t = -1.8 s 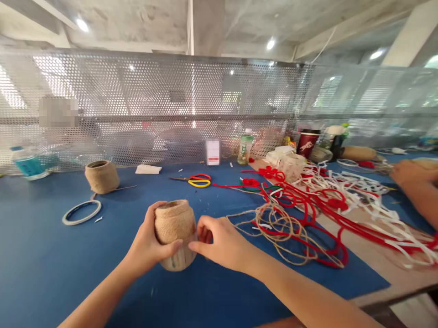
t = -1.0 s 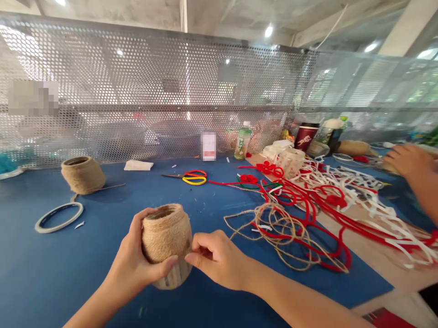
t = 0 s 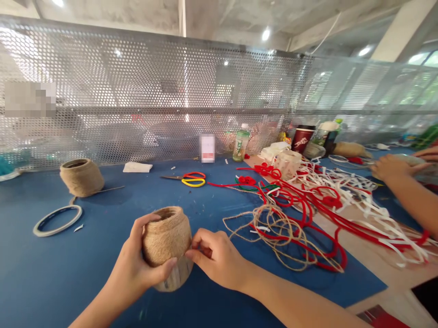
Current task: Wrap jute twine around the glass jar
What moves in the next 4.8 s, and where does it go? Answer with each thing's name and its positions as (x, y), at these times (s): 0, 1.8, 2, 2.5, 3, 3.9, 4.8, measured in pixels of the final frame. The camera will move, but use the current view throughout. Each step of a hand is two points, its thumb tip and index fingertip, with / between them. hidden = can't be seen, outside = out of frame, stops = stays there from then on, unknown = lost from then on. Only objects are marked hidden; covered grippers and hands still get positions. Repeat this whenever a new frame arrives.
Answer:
loose jute twine: (279, 232) (270, 227) (270, 225) (271, 224) (268, 225) stops
right hand: (186, 252)/(196, 255) (186, 261)/(195, 257) (187, 262)/(194, 259) (187, 264)/(193, 262) (188, 254)/(193, 261) (191, 246)/(194, 259) (186, 247)/(195, 253)

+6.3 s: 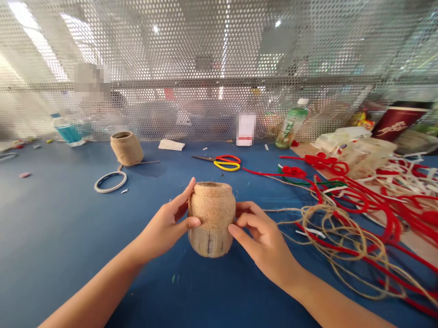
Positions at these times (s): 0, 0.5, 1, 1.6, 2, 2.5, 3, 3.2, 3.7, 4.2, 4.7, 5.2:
twine-wrapped glass jar: (211, 219) (212, 218) (209, 219) (207, 221) (207, 223) (205, 226) (204, 226) (204, 227) (202, 225) (203, 225) (202, 225) (208, 228)
loose jute twine: (337, 239) (335, 238) (337, 239) (338, 240) (341, 240) (346, 240) (350, 242) (351, 242) (356, 247) (351, 245) (348, 244) (352, 246)
left hand: (201, 217)/(193, 179) (203, 228)/(194, 179) (209, 230)/(195, 181) (215, 234)/(195, 185) (215, 237)/(196, 186) (220, 246)/(194, 189) (213, 241)/(194, 190) (211, 242)/(193, 190) (211, 236)/(192, 188) (210, 240)/(192, 188) (211, 239)/(190, 188) (214, 240)/(195, 193)
right hand: (230, 224)/(236, 236) (230, 222)/(235, 235) (229, 228)/(234, 240) (229, 234)/(230, 242) (229, 236)/(230, 245) (222, 243)/(229, 249) (224, 245)/(230, 250) (225, 245)/(229, 251) (231, 241)/(230, 248) (231, 237)/(229, 245) (224, 234)/(231, 241) (230, 236)/(236, 245)

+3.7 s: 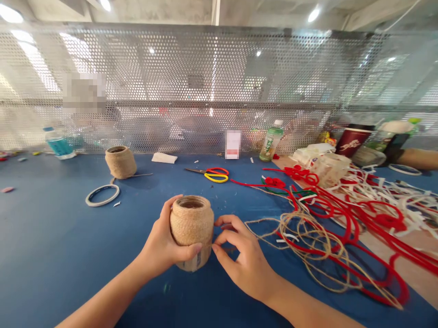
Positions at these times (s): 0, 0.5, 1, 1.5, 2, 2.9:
twine-wrapped glass jar: (192, 232) (192, 232) (191, 232) (196, 234) (200, 227) (204, 222)
right hand: (217, 245)/(216, 251) (217, 241)/(215, 248) (211, 240)/(218, 246) (216, 240)/(221, 248) (217, 238)/(223, 247) (220, 237)/(222, 244)

